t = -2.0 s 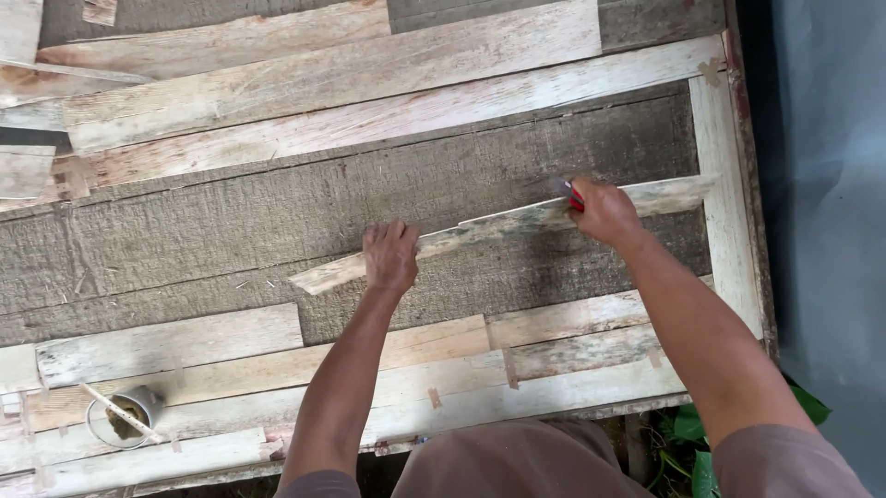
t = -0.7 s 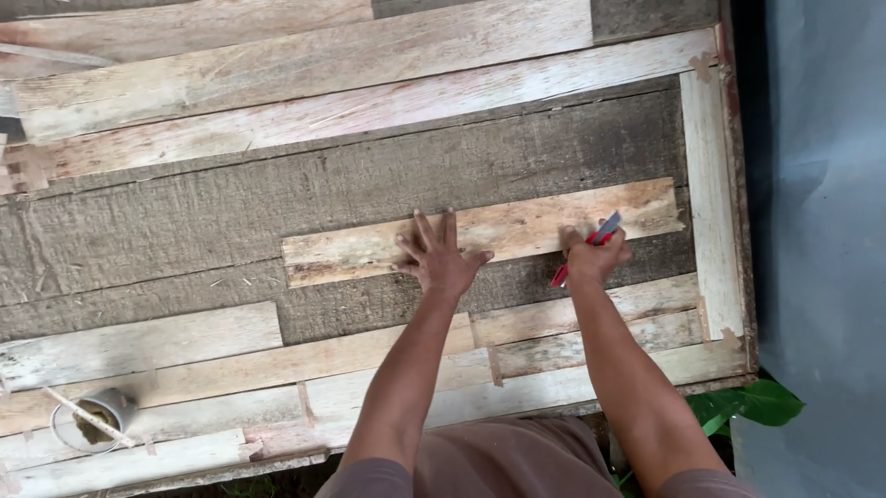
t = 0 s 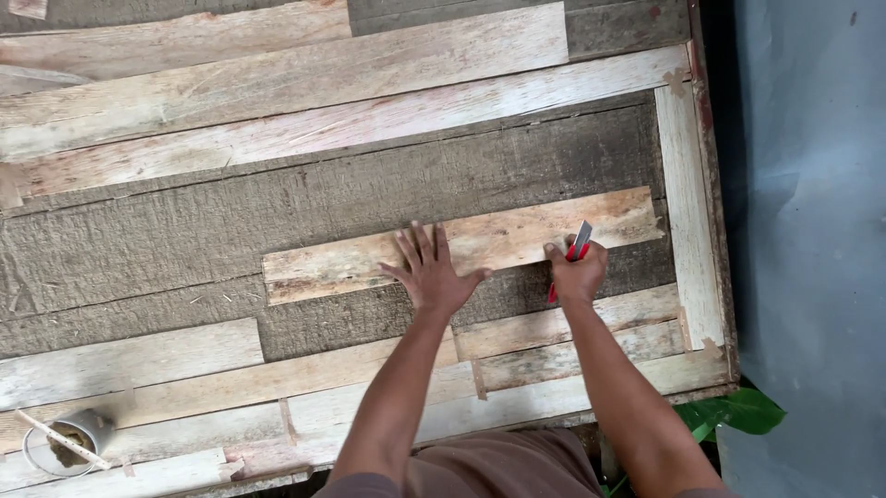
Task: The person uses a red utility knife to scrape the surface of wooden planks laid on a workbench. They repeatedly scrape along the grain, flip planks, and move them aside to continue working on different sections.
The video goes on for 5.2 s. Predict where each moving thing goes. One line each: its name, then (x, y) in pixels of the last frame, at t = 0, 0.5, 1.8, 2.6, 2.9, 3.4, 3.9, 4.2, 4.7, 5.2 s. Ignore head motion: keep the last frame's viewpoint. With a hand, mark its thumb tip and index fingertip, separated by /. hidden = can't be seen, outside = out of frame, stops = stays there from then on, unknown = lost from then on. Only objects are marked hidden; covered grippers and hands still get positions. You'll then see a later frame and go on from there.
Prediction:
thin mottled wooden plank: (462, 246) (443, 248) (442, 247) (440, 249) (438, 244) stops
red utility knife: (572, 257) (551, 231) (502, 263) (512, 330) (493, 302) (468, 269) (469, 267) (466, 269) (471, 284) (482, 315)
left hand: (492, 269)/(436, 224) (453, 226)/(439, 220) (470, 264)/(469, 216) (473, 262)/(471, 215) (441, 267)/(432, 211) (431, 270)/(425, 222) stops
right hand: (546, 248)/(568, 244) (540, 217)/(541, 218) (482, 227)/(492, 235) (496, 294)/(505, 291) (483, 263)/(485, 266) (446, 231)/(456, 237) (447, 230)/(456, 235) (446, 230)/(454, 236) (447, 250)/(456, 256) (462, 279)/(475, 269)

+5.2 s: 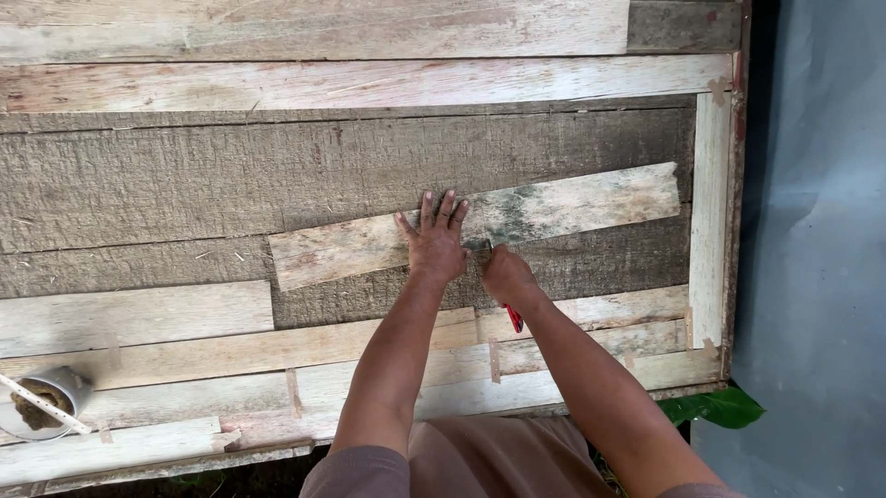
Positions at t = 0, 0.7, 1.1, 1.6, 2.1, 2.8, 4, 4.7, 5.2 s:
thin mottled wooden plank: (476, 223) (473, 224) (482, 221) (474, 218) (477, 219) (475, 222) (492, 241) (500, 249) (490, 252)
red utility knife: (507, 302) (497, 310) (440, 272) (441, 272) (442, 276) (450, 315) (546, 279) (570, 285) (570, 286)
left hand: (468, 250)/(463, 202) (448, 248)/(435, 190) (405, 264)/(397, 210) (406, 260)/(404, 210) (402, 256)/(401, 210) (406, 258)/(400, 211) (406, 238)/(400, 243) (497, 318)/(485, 269) (545, 306)/(532, 255)
right hand: (491, 263)/(502, 254) (478, 270)/(486, 274) (424, 230)/(430, 234) (419, 229)/(431, 233) (419, 233)/(434, 231) (430, 273)/(443, 269) (555, 243)/(557, 256) (572, 249)/(587, 258) (567, 254)/(579, 263)

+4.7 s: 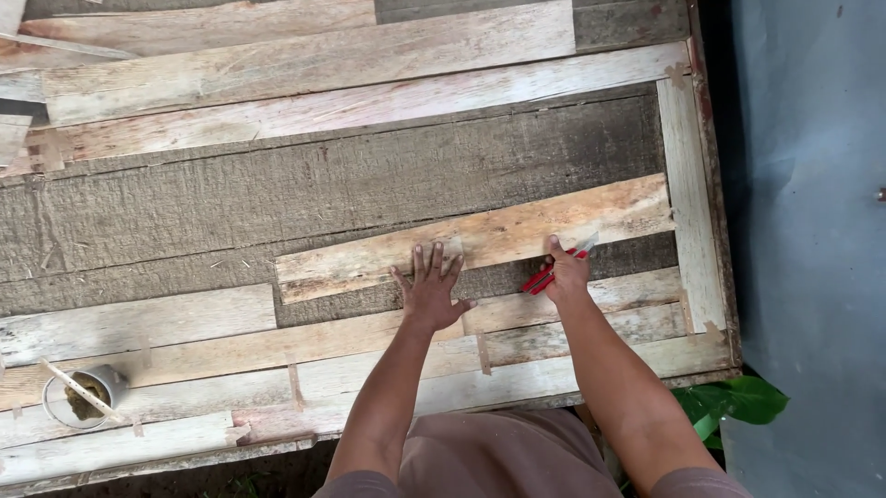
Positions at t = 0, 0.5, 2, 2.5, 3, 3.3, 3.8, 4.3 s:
thin mottled wooden plank: (476, 239) (468, 244) (458, 238) (456, 240) (458, 238) (464, 239) (471, 249) (475, 244)
red utility knife: (552, 271) (553, 273) (450, 274) (450, 280) (455, 260) (568, 251) (578, 251) (567, 254)
left hand: (474, 302)/(461, 257) (519, 288)/(504, 241) (391, 256)/(379, 230) (391, 238)/(377, 226) (399, 247)/(384, 226) (413, 283)/(416, 226) (411, 282)/(424, 236) (419, 271)/(413, 222)
right hand: (549, 235)/(566, 244) (546, 242)/(560, 250) (438, 279)/(418, 250) (433, 282)/(414, 249) (455, 266)/(444, 233) (548, 269)/(533, 208) (562, 264)/(538, 212) (550, 261)/(532, 214)

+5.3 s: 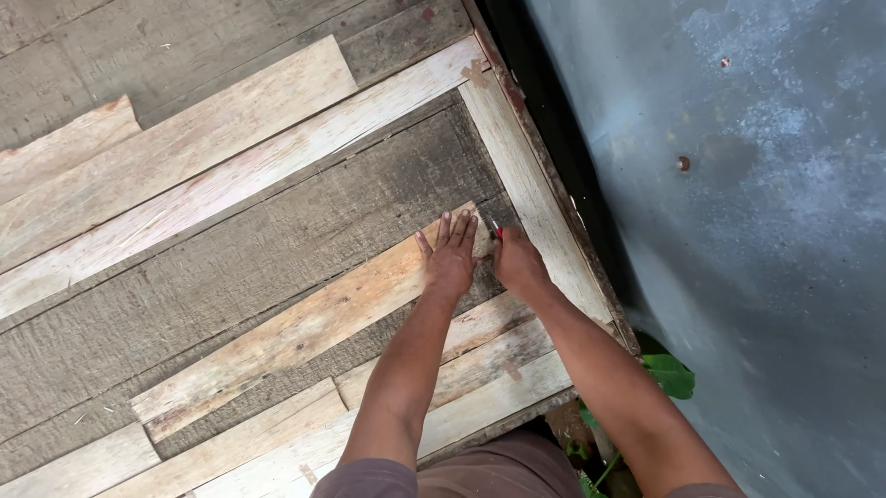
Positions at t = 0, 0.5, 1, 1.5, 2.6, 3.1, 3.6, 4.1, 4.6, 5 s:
red utility knife: (498, 235) (491, 235) (498, 249) (502, 259) (507, 248) (485, 219) (484, 221) (505, 263) (526, 255) (516, 243)
left hand: (476, 260)/(474, 220) (476, 262)/(476, 220) (488, 254)/(476, 221) (489, 251)/(476, 218) (485, 253)/(472, 217) (469, 253)/(468, 217) (467, 254)/(468, 217) (490, 254)/(467, 215) (451, 267)/(430, 224) (368, 328)/(336, 277)
right hand: (498, 241)/(506, 237) (495, 243)/(503, 231) (502, 268)/(508, 249) (505, 276)/(513, 257) (509, 265)/(516, 247) (487, 225)/(494, 212) (488, 225)/(494, 211) (508, 279)/(510, 272) (509, 264)/(522, 255) (507, 254)/(515, 245)

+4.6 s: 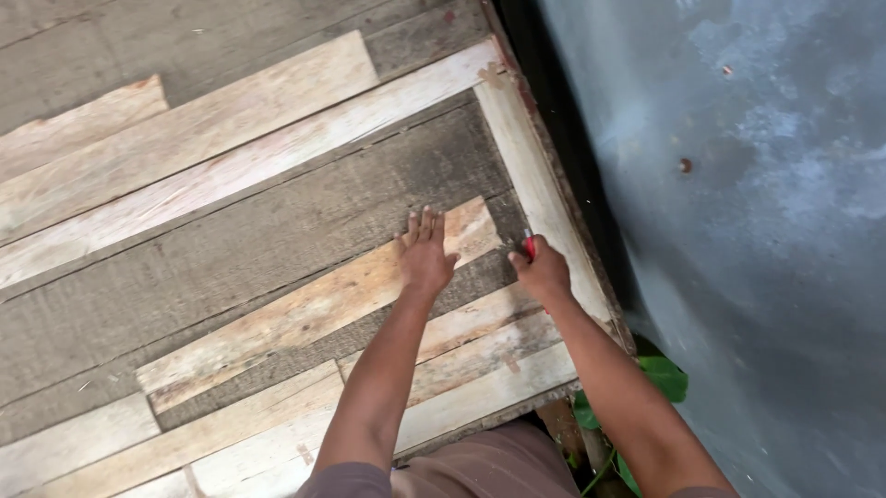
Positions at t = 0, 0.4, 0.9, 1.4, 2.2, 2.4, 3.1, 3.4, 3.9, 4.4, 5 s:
thin mottled wooden plank: (324, 306) (329, 302) (324, 303) (318, 306) (355, 315) (355, 316) (349, 320) stops
red utility knife: (530, 248) (520, 237) (497, 218) (368, 282) (414, 295) (413, 296) (412, 294) (414, 306) stops
left hand: (457, 256)/(439, 213) (373, 311)/(344, 259) (320, 344)/(298, 280) (278, 353)/(264, 300) (311, 357)/(305, 310) (262, 344)/(255, 310) (315, 360)/(296, 324) (314, 363)/(290, 323) (317, 362)/(302, 324) stops
right hand: (513, 255)/(526, 248) (511, 247)/(519, 239) (493, 232)/(496, 218) (381, 307)/(349, 267) (430, 316)/(399, 277) (429, 323)/(395, 276) (436, 319)/(401, 278) (436, 319)/(398, 285) (445, 320)/(406, 284) stops

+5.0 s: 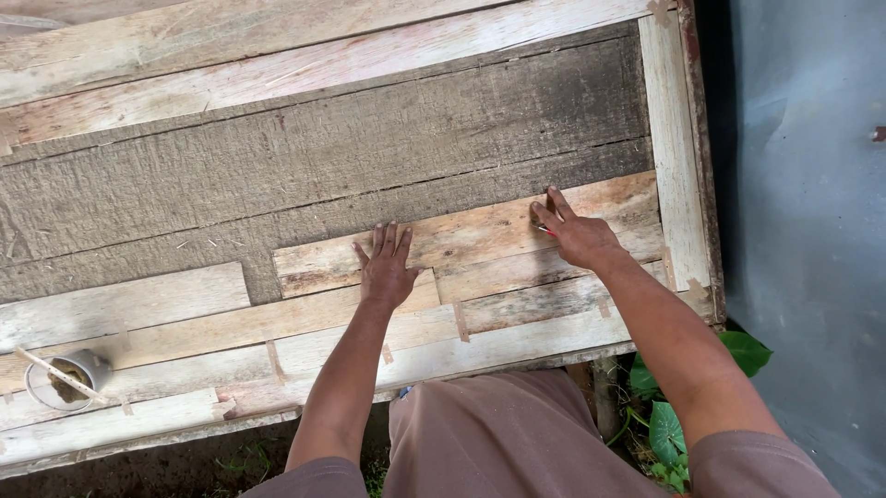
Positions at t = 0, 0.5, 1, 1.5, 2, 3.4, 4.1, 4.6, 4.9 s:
red utility knife: (547, 231) (538, 228) (477, 241) (477, 241) (472, 241) (523, 225) stops
left hand: (420, 271)/(410, 231) (402, 270)/(389, 237) (389, 275)/(374, 242) (388, 279)/(373, 247) (390, 284)/(371, 250) (389, 293)/(367, 255) (389, 292)/(368, 255) (408, 293)/(383, 255) (385, 301)/(357, 266)
right hand: (569, 249)/(536, 206) (561, 244)/(531, 205) (470, 258)/(470, 212) (468, 256)/(469, 210) (467, 259)/(470, 212) (509, 242)/(523, 199) (508, 243)/(524, 198) (513, 238)/(524, 196) (510, 245)/(526, 198)

